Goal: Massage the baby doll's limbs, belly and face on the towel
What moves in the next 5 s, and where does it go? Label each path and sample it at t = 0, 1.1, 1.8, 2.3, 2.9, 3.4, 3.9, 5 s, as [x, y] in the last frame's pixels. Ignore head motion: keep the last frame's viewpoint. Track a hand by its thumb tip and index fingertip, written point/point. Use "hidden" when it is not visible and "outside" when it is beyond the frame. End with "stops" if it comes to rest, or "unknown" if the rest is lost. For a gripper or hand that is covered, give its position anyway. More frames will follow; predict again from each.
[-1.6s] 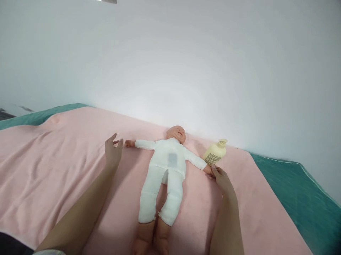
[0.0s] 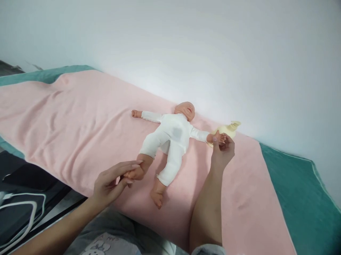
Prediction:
left hand: [131, 175]/[137, 165] [145, 159]/[151, 149] [130, 192]/[140, 184] [131, 173]/[137, 163] [163, 134]/[163, 125] [148, 161]/[153, 151] [131, 196]/[142, 185] [149, 156]/[154, 149]
right hand: [215, 137]/[223, 134] [214, 141]/[219, 136] [218, 149]/[217, 149] [215, 137]/[219, 135] [180, 141]/[180, 134] [215, 138]/[216, 136] [223, 143]/[222, 150] [184, 141]/[183, 135]

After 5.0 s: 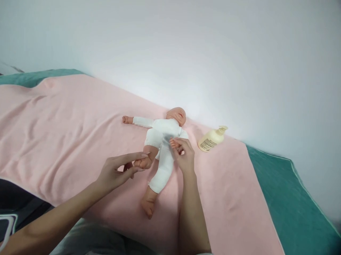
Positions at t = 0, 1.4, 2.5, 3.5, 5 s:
left hand: [139, 163]/[145, 155] [122, 206]/[132, 199] [151, 140]/[153, 131] [120, 202]/[128, 189] [147, 146]/[149, 138]

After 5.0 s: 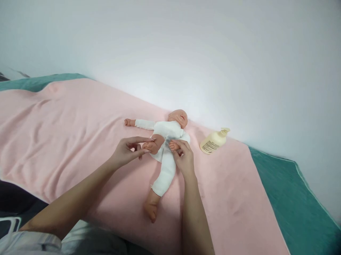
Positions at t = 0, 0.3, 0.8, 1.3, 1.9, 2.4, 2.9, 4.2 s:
left hand: [149, 149]/[151, 140] [135, 169]/[141, 160] [119, 200]/[127, 190] [117, 197]/[124, 189] [141, 152]/[144, 142] [148, 149]/[151, 139] [123, 186]/[128, 178] [148, 144]/[150, 136]
right hand: [175, 150]/[172, 141] [204, 144]/[206, 144] [212, 149]/[212, 156] unknown

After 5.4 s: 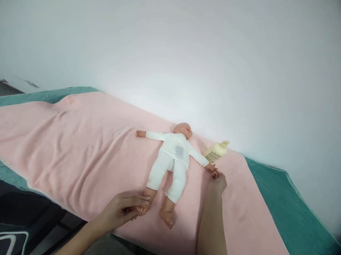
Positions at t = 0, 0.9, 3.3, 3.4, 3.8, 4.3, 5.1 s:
right hand: [220, 168]/[220, 171] [161, 217]/[177, 200] [183, 215]/[193, 199] [184, 216]/[194, 201] [196, 198]/[205, 187] [193, 168]/[199, 158] [178, 222]/[178, 207]

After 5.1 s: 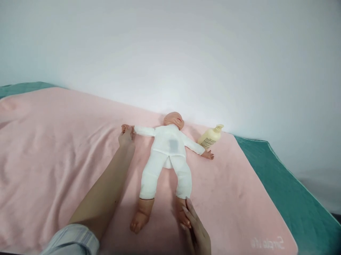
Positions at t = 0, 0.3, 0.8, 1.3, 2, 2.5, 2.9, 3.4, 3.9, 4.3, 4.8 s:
right hand: [186, 221]/[183, 206] [185, 219]/[185, 204] [197, 176]/[202, 162] [194, 167]/[201, 153] [187, 221]/[187, 204] [193, 209]/[196, 192] [194, 165]/[197, 153] [191, 168]/[194, 154] [186, 212]/[188, 195] [183, 222]/[180, 209] [198, 182]/[199, 167]

